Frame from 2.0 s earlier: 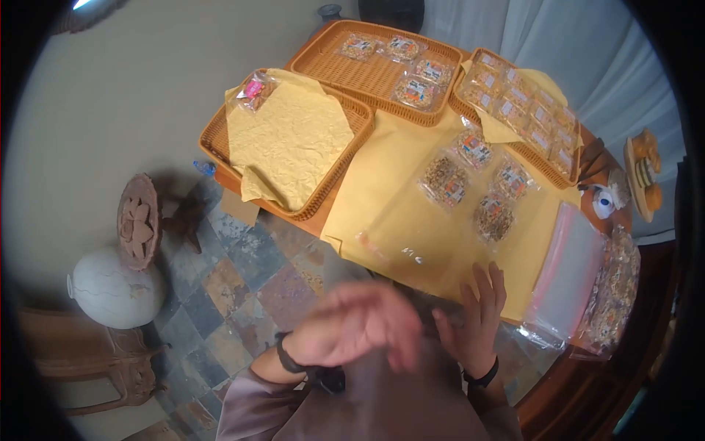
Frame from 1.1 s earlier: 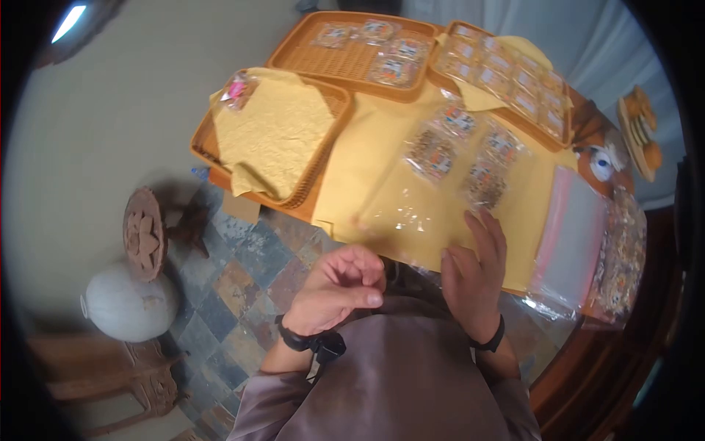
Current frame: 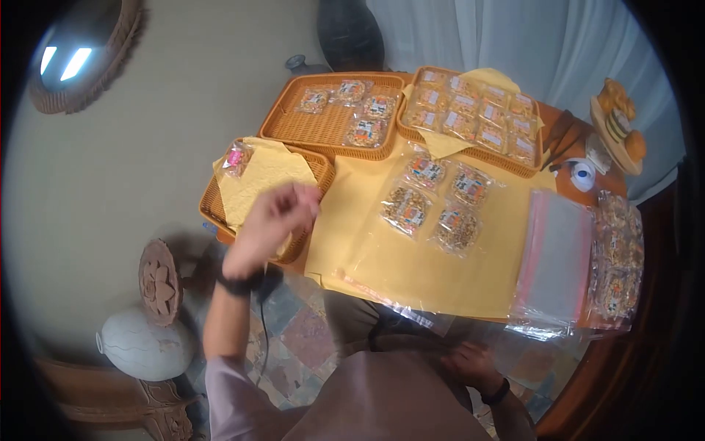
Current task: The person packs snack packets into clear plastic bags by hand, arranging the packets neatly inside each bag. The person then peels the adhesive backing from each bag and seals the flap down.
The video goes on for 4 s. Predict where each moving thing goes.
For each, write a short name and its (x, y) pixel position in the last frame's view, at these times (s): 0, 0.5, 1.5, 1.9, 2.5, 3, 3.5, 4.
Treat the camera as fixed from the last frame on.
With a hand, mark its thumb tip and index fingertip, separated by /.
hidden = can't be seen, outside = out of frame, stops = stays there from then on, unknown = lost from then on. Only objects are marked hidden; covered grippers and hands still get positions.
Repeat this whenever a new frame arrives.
round snack packet: (313, 100) (315, 100) (293, 195) (349, 314) (381, 241) stops
round snack packet: (366, 132) (366, 132) (366, 132) (366, 132) (366, 132) (366, 132) (368, 130) (337, 131)
left hand: (315, 207)/(318, 200) (320, 105)/(301, 110) (281, 192)/(293, 189) (334, 320)/(344, 315) (390, 315)/(389, 280) (373, 328)/(385, 311) (372, 123)/(356, 124) (337, 130)/(328, 122)
right hand: (448, 363)/(452, 357) (460, 304)/(465, 294) (459, 338)/(463, 327) (415, 340)/(419, 324) (446, 300)/(456, 281) (444, 299)/(463, 278) (441, 305)/(464, 283) (439, 306)/(462, 283)

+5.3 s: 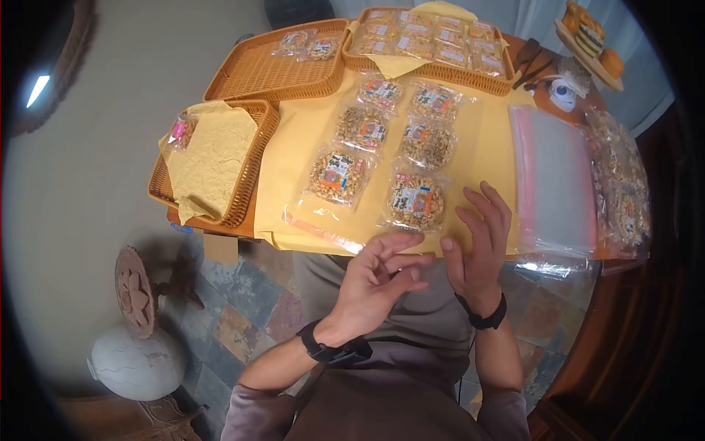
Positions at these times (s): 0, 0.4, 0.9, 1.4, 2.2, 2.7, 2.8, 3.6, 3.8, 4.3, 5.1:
round snack packet: (321, 49) (321, 49) (327, 46) (316, 50) (318, 265) (340, 227) (346, 225) (325, 233) (313, 265) (326, 264) (405, 135)
left hand: (413, 264)/(404, 234) (314, 182)/(321, 167) (318, 50)/(300, 54) (312, 40)/(317, 44) (297, 256)/(304, 246) (326, 238)/(322, 214) (332, 237)/(325, 211) (314, 247)/(298, 211) (295, 276)/(291, 241) (304, 268)/(306, 245) (396, 168)/(373, 135)
right hand: (442, 234)/(460, 211) (438, 240)/(458, 213) (592, 329)/(581, 305) (653, 328)/(628, 306) unknown

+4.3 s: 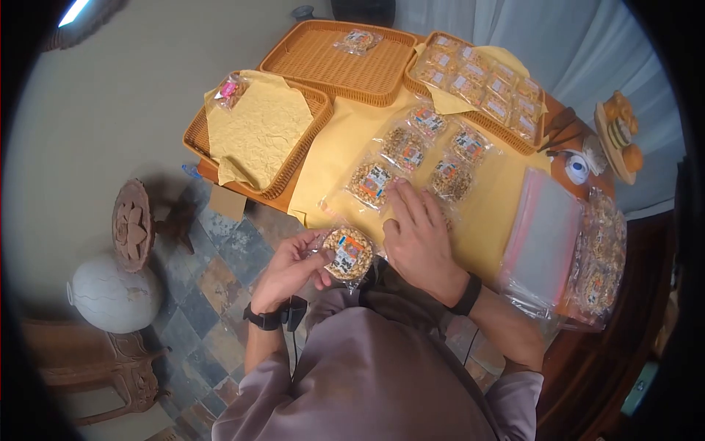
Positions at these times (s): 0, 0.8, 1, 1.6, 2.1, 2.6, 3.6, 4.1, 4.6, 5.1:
round snack packet: (347, 254) (438, 168) (459, 155) (469, 145) stops
round snack packet: (358, 42) (358, 42) (358, 42) (358, 42) (358, 42) (361, 41) (322, 264) (370, 248) (396, 177) (406, 140)
left hand: (332, 253)/(334, 234) (426, 197)/(413, 160) (444, 186)/(437, 152) (443, 176)/(438, 137) (408, 220)/(421, 179) (365, 29)/(356, 33) (318, 252)/(323, 235) (358, 252)/(360, 228) (386, 196)/(381, 177) (402, 154)/(402, 145)
right hand: (392, 234)/(397, 221) (415, 225)/(421, 219) (417, 225)/(424, 217) (465, 249)/(471, 245) (460, 258)/(468, 253) (458, 252)/(465, 245) (400, 268)/(415, 244) (423, 226)/(433, 210) (429, 232)/(435, 228) (424, 245)/(428, 242)

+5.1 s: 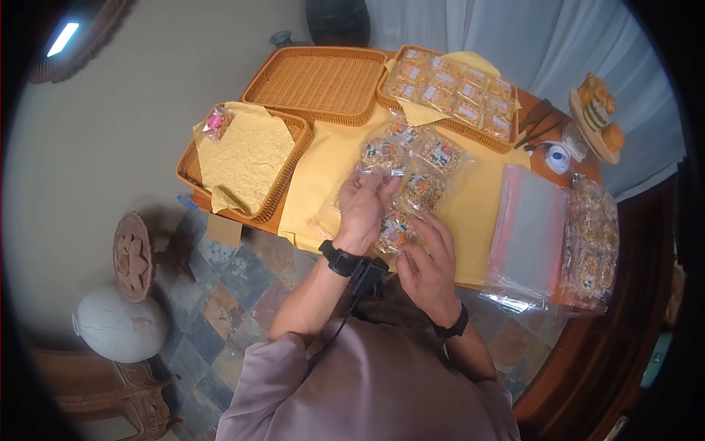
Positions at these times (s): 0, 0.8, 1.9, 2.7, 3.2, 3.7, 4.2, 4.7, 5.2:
clear plastic bag: (394, 193) (398, 191) (400, 188) (397, 189) (398, 190) (397, 187) (403, 186) (403, 188) (407, 201)
round snack packet: (363, 204) (363, 204) (363, 204) (371, 187) (399, 163) stops
round snack packet: (394, 232) (394, 232) (394, 232) (394, 232) (394, 232) (401, 228) (396, 202) (439, 192) (439, 192)
round snack packet: (382, 155) (397, 138) (411, 131) stops
left hand: (377, 169)/(378, 160) (375, 158)/(380, 157) (372, 222)/(373, 197) (377, 213)/(349, 179) (388, 226)/(384, 200) (384, 229)/(379, 202) (378, 210)/(372, 192) (406, 216)/(406, 200) (318, 234)/(322, 218)
right hand: (405, 252)/(408, 249) (406, 253)/(410, 251) (407, 249)/(413, 247) (399, 252)/(408, 246) (400, 253)/(409, 247) (398, 254)/(409, 246) (406, 255)/(413, 252) (410, 253)/(414, 254) (423, 288)/(428, 282)

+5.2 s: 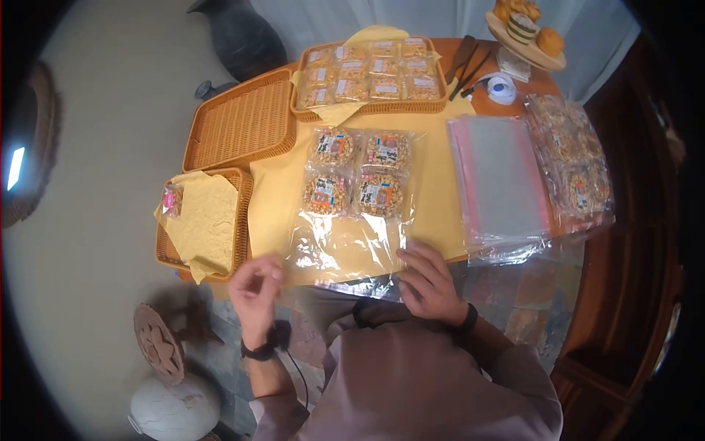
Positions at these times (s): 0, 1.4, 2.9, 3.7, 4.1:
clear plastic bag: (352, 207) (355, 251) (582, 165) (571, 162) (571, 162)
round snack packet: (326, 194) (323, 257) (592, 159) hidden hidden
round snack packet: (379, 194) (383, 246) (613, 159) hidden hidden
round snack packet: (386, 150) (372, 192) (590, 118) hidden hidden
round snack packet: (334, 148) (314, 209) (566, 115) hidden hidden
left hand: (281, 274)/(278, 258) (306, 281)/(314, 286) (580, 193)/(555, 211) (293, 240)/(282, 234) (296, 240)/(286, 237)
right hand: (405, 282)/(407, 275) (396, 240)/(383, 228) (613, 164)/(610, 171) unknown

